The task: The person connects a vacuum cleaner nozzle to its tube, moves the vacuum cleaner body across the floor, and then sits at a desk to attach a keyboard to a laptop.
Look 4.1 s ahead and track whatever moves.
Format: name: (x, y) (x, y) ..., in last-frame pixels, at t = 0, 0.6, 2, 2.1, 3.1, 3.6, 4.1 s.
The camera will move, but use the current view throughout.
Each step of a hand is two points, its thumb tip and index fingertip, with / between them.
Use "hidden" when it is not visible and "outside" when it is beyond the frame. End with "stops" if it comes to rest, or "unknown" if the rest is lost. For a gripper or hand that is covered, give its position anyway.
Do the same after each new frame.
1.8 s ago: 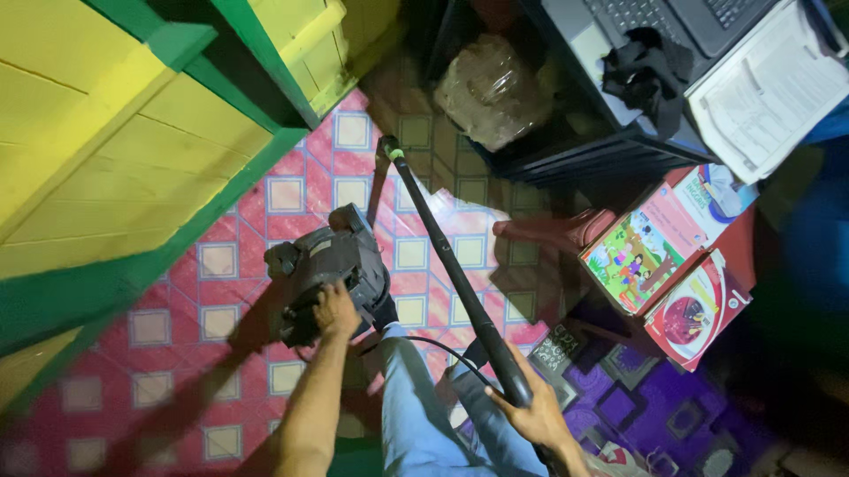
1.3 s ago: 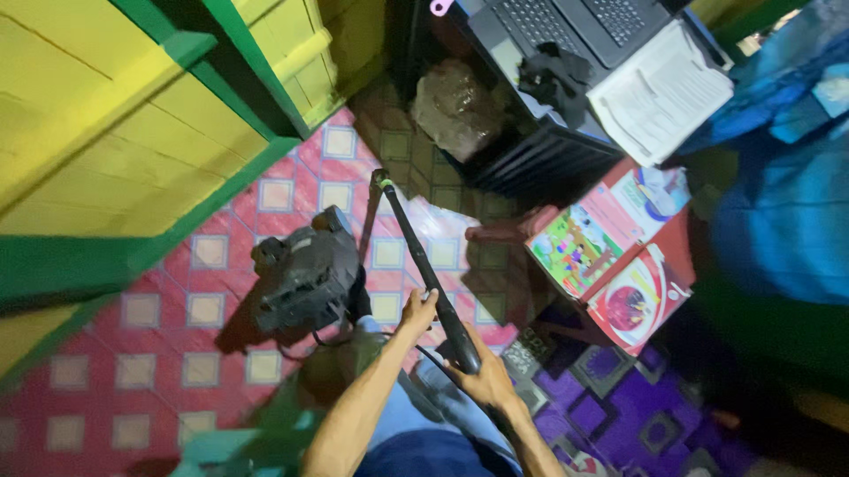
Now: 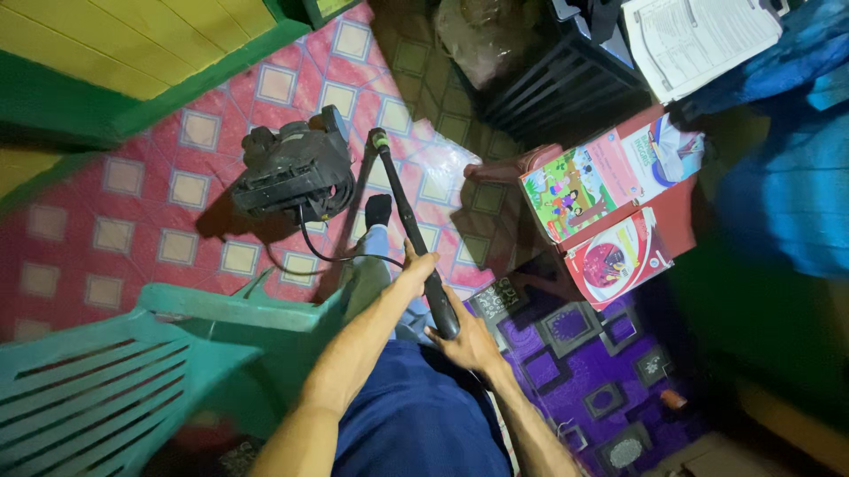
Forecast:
black vacuum wand with green-ringed nozzle: (413, 231) (400, 200) (381, 179) (375, 169) (378, 145) (384, 140) (411, 147)
left hand: (436, 257)/(406, 239) (423, 219)/(405, 205) (407, 217)/(388, 200) (401, 204)/(377, 185) (409, 182)/(384, 165) (414, 179)/(379, 163) (433, 182)/(426, 176)
right hand: (426, 333)/(446, 282) (409, 292)/(431, 242) (378, 268)/(408, 222) (372, 253)/(403, 210) (383, 225)/(409, 185) (388, 216)/(415, 176) (400, 227)/(433, 180)

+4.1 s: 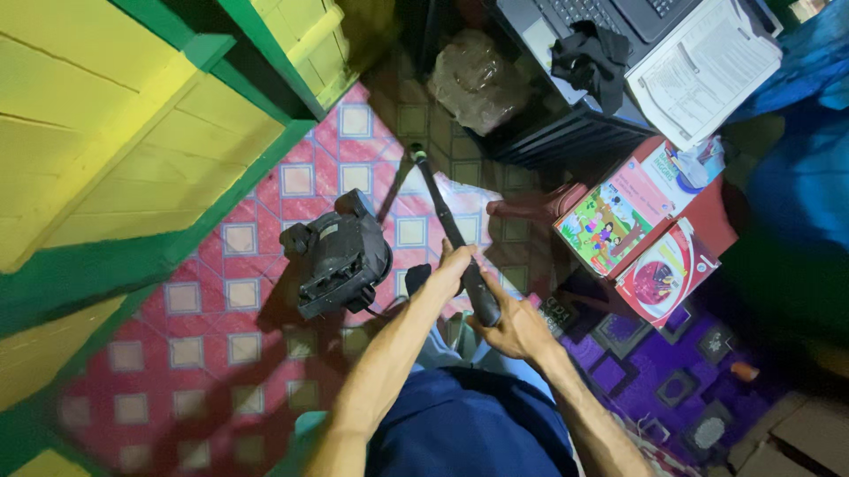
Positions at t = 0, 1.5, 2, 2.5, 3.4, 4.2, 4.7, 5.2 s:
black vacuum wand with green-ringed nozzle: (451, 231) (413, 217) (428, 236) (454, 262) (435, 229) (435, 206) (464, 256) (443, 243)
left hand: (474, 248)/(464, 242) (441, 236)/(412, 229) (457, 253)/(438, 245) (482, 284)/(448, 277) (458, 246)/(435, 239) (457, 218)/(442, 211) (478, 255)/(466, 251) (456, 241)/(438, 232)
right hand: (470, 322)/(486, 268) (438, 309)/(448, 255) (458, 329)/(468, 277) (485, 365)/(496, 310) (458, 322)/(471, 267) (466, 291)/(475, 242) (508, 351)/(513, 293) (480, 337)/(486, 280)

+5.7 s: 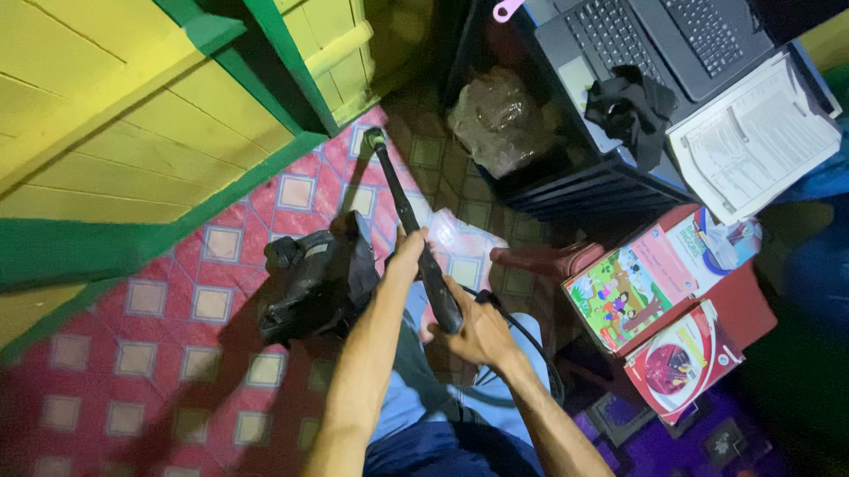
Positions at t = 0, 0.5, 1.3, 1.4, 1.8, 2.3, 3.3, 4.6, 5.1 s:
black vacuum wand with green-ringed nozzle: (410, 224) (421, 241) (426, 292) (421, 284) (405, 260) (437, 290) (414, 238) (454, 316) (432, 266)
left hand: (426, 229)/(416, 225) (439, 239)/(424, 233) (446, 289)/(423, 276) (442, 284)/(410, 273) (427, 254)/(413, 249) (455, 284)/(424, 275) (432, 236)/(416, 230) (471, 316)/(441, 304) (448, 263)/(421, 255)
right hand: (434, 332)/(449, 274) (451, 350)/(459, 292) (462, 416)/(474, 347) (456, 405)/(466, 337) (440, 368)/(449, 309) (477, 416)/(485, 346) (437, 345)/(451, 287) (486, 451)/(502, 380) (460, 384)/(472, 320)

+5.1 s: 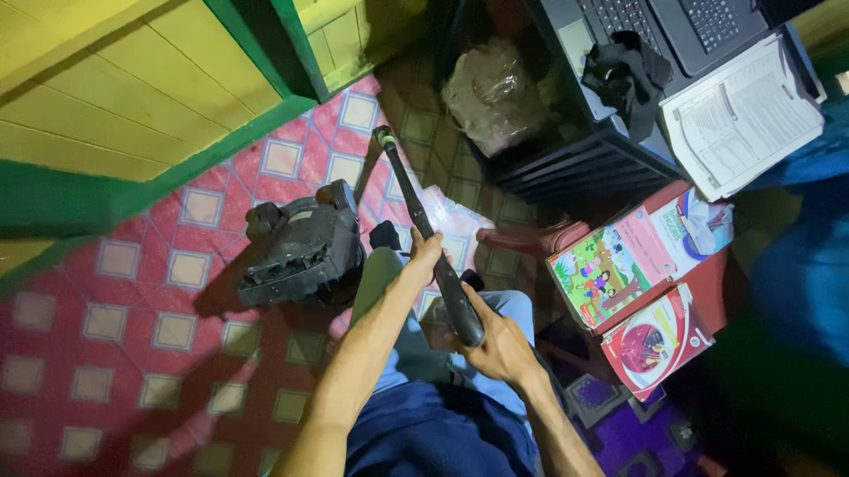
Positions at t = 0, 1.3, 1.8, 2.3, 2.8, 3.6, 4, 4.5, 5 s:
black vacuum wand with green-ringed nozzle: (424, 231) (441, 272) (416, 231) (406, 182) (397, 182) (371, 197) stops
left hand: (441, 233)/(414, 224) (456, 276)/(431, 265) (433, 233)/(423, 230) (418, 208)/(431, 221) (393, 168)/(409, 176) (447, 241)/(451, 225) (448, 243)/(450, 231) stops
right hand: (448, 340)/(463, 279) (463, 394)/(481, 326) (437, 341)/(451, 278) (420, 279)/(436, 220) (484, 281)/(501, 226) (496, 265)/(487, 231) (507, 272)/(486, 233) (480, 278)/(494, 250) (478, 272)/(488, 262)

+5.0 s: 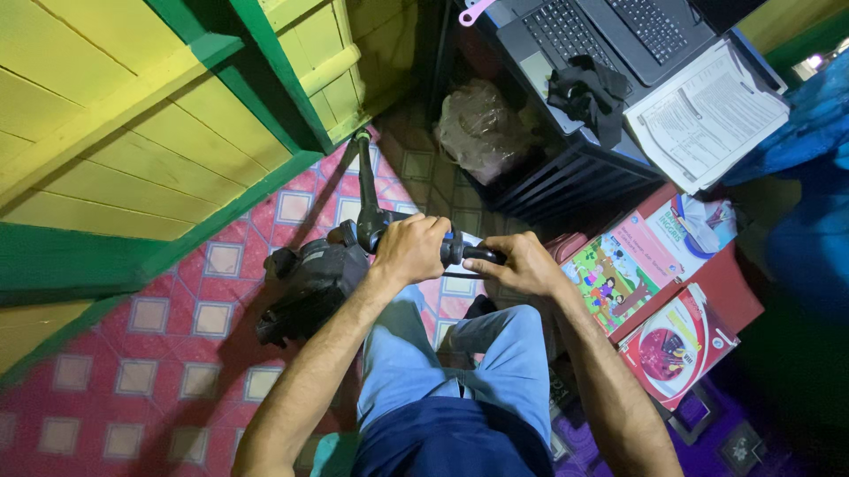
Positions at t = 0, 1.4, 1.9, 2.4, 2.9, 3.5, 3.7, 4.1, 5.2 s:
black vacuum wand with green-ringed nozzle: (370, 213) (399, 214) (427, 281) (392, 243) (385, 210) (415, 247) (435, 288) (423, 280) (401, 222)
left hand: (442, 247)/(441, 235) (416, 262)/(428, 241) (443, 314)/(453, 308) (414, 270)/(419, 265) (393, 228)/(394, 212) (433, 258)/(430, 260) (454, 302)/(455, 309) (439, 297)/(436, 298) (416, 230)/(415, 234)
right hand: (468, 266)/(478, 258) (443, 302)/(440, 254) (476, 398)/(481, 329) (440, 347)/(437, 287) (419, 295)/(426, 247) (453, 347)/(462, 290) (482, 406)/(488, 338) (463, 395)/(471, 330) (429, 310)/(437, 257)

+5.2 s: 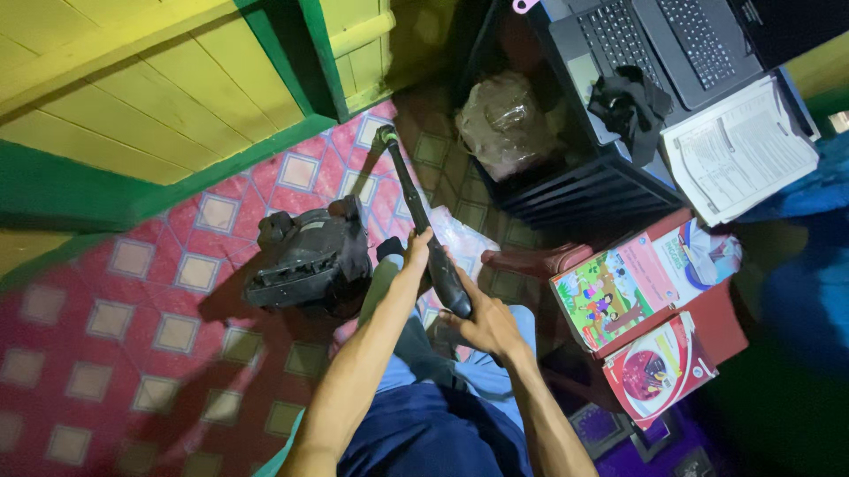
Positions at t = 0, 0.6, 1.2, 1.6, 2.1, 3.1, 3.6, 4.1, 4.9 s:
black vacuum wand with green-ringed nozzle: (419, 219) (457, 300) (437, 256) (430, 216) (438, 195) (499, 311) (439, 268) (401, 243) (419, 297)
left hand: (430, 227)/(428, 231) (471, 315)/(468, 318) (447, 268)/(446, 270) (437, 229)/(438, 233) (440, 205)/(446, 214) (504, 313)/(504, 321) (450, 277)/(448, 282) (412, 251)/(414, 262) (441, 310)/(417, 296)
right hand: (440, 318)/(456, 263) (488, 432)/(508, 362) (462, 363)/(478, 304) (459, 317)/(469, 260) (472, 284)/(479, 227) (559, 430)/(557, 359) (484, 378)/(490, 312) (421, 341)/(435, 278) (419, 413)/(454, 352)

